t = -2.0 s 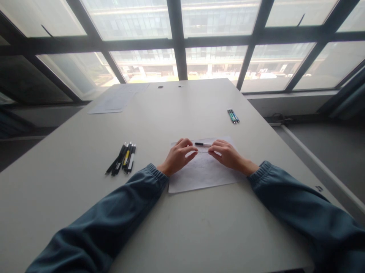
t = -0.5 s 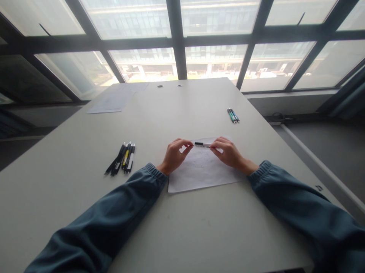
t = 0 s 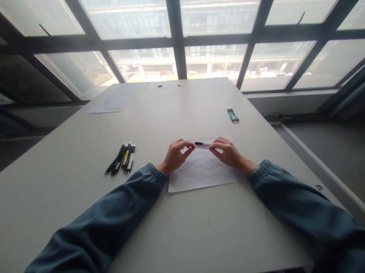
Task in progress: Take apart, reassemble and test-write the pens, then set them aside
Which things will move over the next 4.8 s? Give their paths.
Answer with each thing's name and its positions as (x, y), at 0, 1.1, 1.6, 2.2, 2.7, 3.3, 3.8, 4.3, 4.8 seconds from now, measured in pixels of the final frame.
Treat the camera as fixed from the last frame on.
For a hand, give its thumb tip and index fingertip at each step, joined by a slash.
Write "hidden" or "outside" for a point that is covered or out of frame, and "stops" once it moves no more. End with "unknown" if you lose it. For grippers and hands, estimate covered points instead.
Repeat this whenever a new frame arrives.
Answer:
clear pen with black grip: (205, 144) (205, 144) (205, 144) (209, 142) (217, 136) (213, 139) (207, 143) stops
thin pen ink refill: (202, 148) (202, 151) (202, 151) (201, 148) (188, 135) (194, 139) (192, 143) hidden hidden
left hand: (194, 148)/(194, 147) (196, 151)/(197, 151) (194, 150)/(196, 150) (193, 148)/(195, 149) (180, 138)/(181, 138) (184, 142)/(186, 142) (188, 145)/(189, 145) (189, 146)/(191, 147) (192, 147)/(190, 145)
right hand: (211, 149)/(209, 152) (210, 152)/(209, 155) (217, 140)/(213, 138) (214, 144)/(213, 144) (221, 138)/(220, 138) (220, 139)/(219, 139) (215, 143)/(213, 143) stops

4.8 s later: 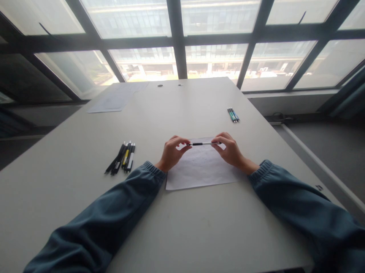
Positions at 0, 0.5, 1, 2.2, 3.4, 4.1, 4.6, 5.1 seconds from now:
right hand: (213, 144)/(212, 144) (213, 144)/(212, 145) (213, 146)/(212, 147) (219, 137)/(218, 138) (215, 144)/(213, 142) (215, 144)/(211, 144) (213, 146)/(214, 144) (212, 146)/(212, 147)

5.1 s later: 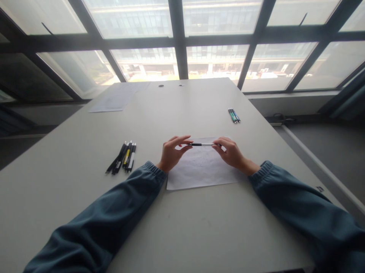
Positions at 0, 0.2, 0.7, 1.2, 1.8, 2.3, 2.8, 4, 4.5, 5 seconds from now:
left hand: (193, 147)/(191, 137) (195, 150)/(188, 130) (188, 142)/(184, 153) (191, 144)/(190, 145) (187, 141)/(189, 148) (189, 142)/(187, 152) (191, 144)/(190, 144) (192, 145)/(193, 146) (193, 146)/(194, 143) (188, 141)/(187, 142)

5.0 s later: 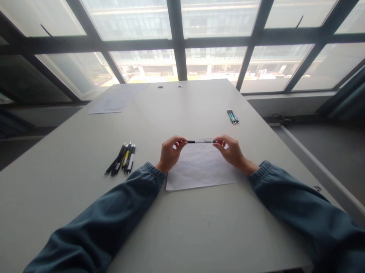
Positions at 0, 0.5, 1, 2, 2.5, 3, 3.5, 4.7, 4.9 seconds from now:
clear pen with black grip: (201, 142) (202, 140) (223, 116) (240, 110) stops
left hand: (187, 142)/(187, 142) (187, 141)/(186, 142) (181, 136)/(183, 133) (182, 136)/(185, 135) stops
right hand: (213, 144)/(214, 143) (215, 143)/(213, 145) (233, 123)/(231, 125) (243, 119)/(243, 121) stops

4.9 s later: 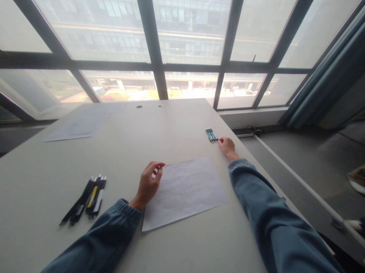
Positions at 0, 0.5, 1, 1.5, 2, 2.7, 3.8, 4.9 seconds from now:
black-grip pen with white label: (100, 196) (100, 196) (100, 196) (100, 196) (102, 197) (105, 198) (157, 181) (182, 170)
left hand: (161, 169)/(165, 167) (160, 169)/(163, 166) (164, 177)/(168, 175) (168, 187)/(172, 179) (134, 177)/(135, 172) (109, 184)/(102, 191) (158, 169)/(157, 173) (166, 174)/(167, 173)
right hand: (219, 142)/(219, 142) (223, 140)/(221, 143) (201, 159)/(199, 159) (193, 175)/(190, 175) (193, 174)/(189, 173) (195, 171)/(191, 172) (184, 183)/(181, 182) (197, 167)/(197, 165)

